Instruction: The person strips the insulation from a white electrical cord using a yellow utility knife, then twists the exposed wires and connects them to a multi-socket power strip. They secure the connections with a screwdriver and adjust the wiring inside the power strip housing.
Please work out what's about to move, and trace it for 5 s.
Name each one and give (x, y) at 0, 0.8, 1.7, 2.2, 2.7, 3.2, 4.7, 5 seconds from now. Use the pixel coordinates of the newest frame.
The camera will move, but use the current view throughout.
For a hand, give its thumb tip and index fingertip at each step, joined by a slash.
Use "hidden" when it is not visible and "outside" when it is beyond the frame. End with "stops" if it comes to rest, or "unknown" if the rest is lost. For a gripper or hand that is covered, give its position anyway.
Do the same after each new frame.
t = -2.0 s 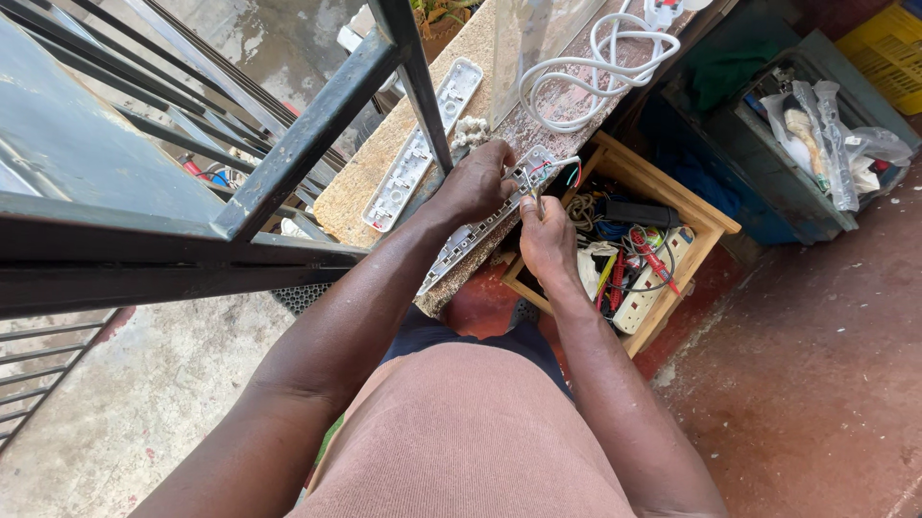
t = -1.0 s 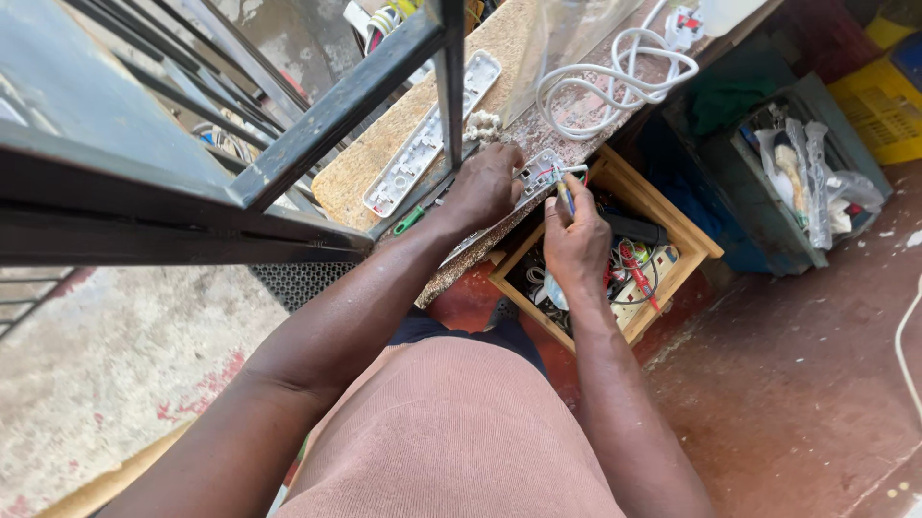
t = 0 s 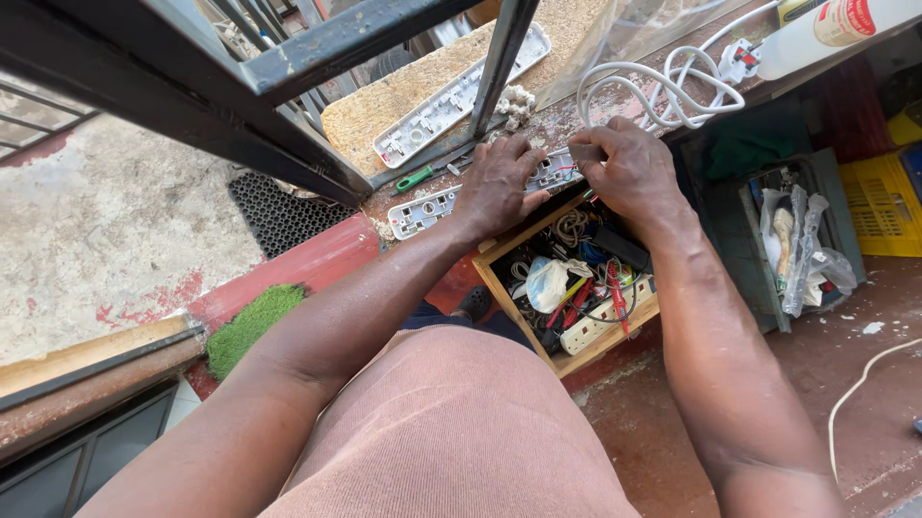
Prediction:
small yellow-handled screwdriver: hidden hidden (629, 172) (591, 144) (561, 152) (556, 155) (645, 150) (647, 154)
flat metal blade: (583, 151) (571, 128) (588, 140) (598, 147) (562, 147) (561, 148) (661, 157) (667, 158)
right hand: (584, 159)/(575, 142) (571, 145)/(570, 121) (611, 189)/(610, 185) (583, 162)/(580, 155) (562, 167)/(569, 153) (565, 161)/(568, 160) (621, 159)/(615, 173) (625, 168)/(617, 177)

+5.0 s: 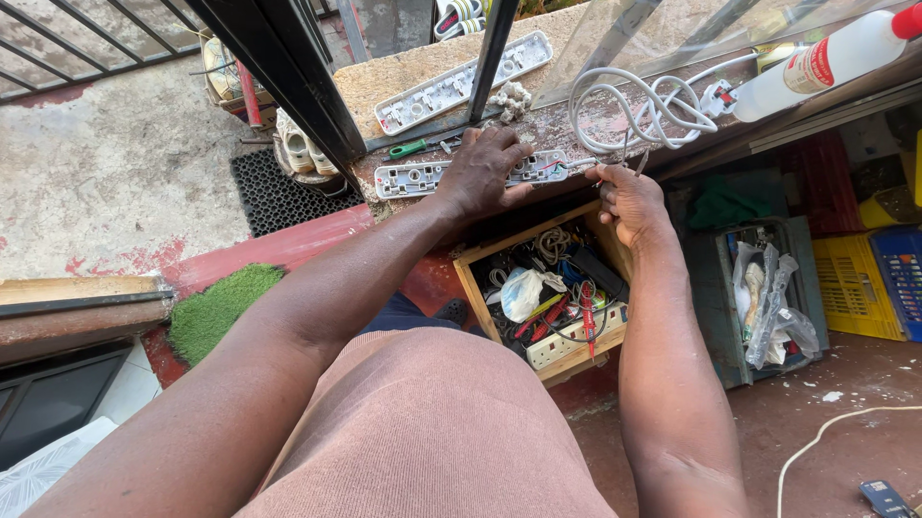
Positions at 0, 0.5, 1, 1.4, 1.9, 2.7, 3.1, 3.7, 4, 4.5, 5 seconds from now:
small yellow-handled screwdriver: (624, 158) (610, 173) (601, 179) (599, 181) (619, 174) (623, 175) (624, 170) (614, 174) (609, 181) (595, 186) (573, 190)
flat metal blade: (641, 164) (630, 176) (619, 184) (618, 186) (638, 181) (644, 179) (644, 175) (635, 181) (627, 191) (607, 199) hidden
left hand: (530, 192)/(529, 149) (530, 184)/(524, 152) (555, 171)/(545, 167) (552, 149)/(542, 157) (552, 141)/(538, 157) (534, 146)/(537, 152) (515, 179)/(542, 141) (511, 185)/(532, 141) (509, 195)/(505, 151) stops
right hand: (602, 169)/(594, 177) (590, 179)/(587, 191) (579, 189)/(578, 200) (581, 187)/(582, 200) (604, 173)/(601, 192) (608, 172)/(603, 185) (608, 167)/(601, 180) (599, 172)/(592, 187) (598, 174)/(582, 187) (567, 190)/(575, 194) (551, 188)/(564, 167)

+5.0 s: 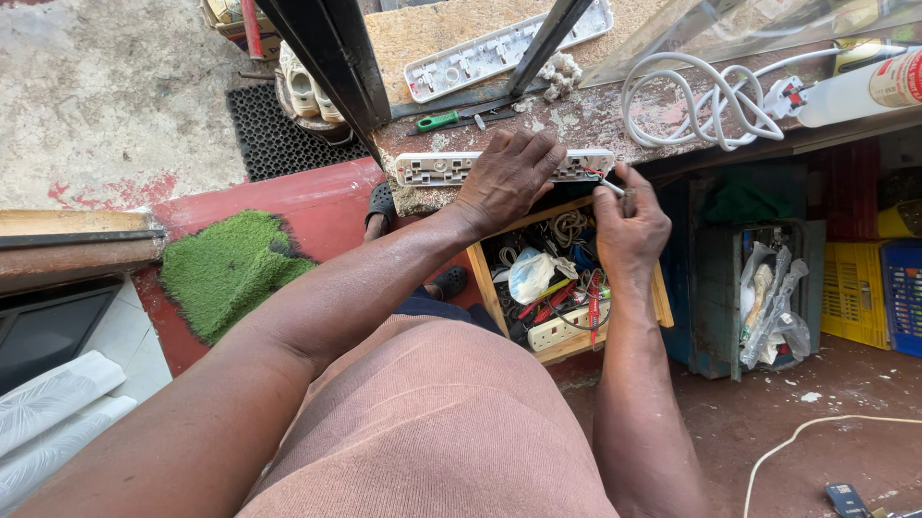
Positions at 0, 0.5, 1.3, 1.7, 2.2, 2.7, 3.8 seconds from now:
open white power strip with cord stub: (503, 168) (504, 169) (510, 160) (515, 158) (532, 153) (532, 152) (527, 143)
small yellow-handled screwdriver: (627, 199) (628, 190) (664, 188) (655, 182) (657, 129) (649, 120) (641, 118)
flat metal blade: hidden hidden (673, 201) (669, 165) (663, 119) (655, 113) (557, 143)
left hand: (549, 191)/(563, 150) (550, 193)/(561, 148) (562, 184)/(561, 135) (567, 182)/(570, 131) (561, 159)/(577, 138) (560, 159)/(571, 143) (530, 171)/(533, 149)
right hand: (601, 191)/(619, 169) (599, 183)/(602, 178) (642, 192)/(638, 193) (639, 192)/(634, 194) (639, 138)/(652, 119) (631, 128)/(647, 114) (551, 154)/(555, 151)

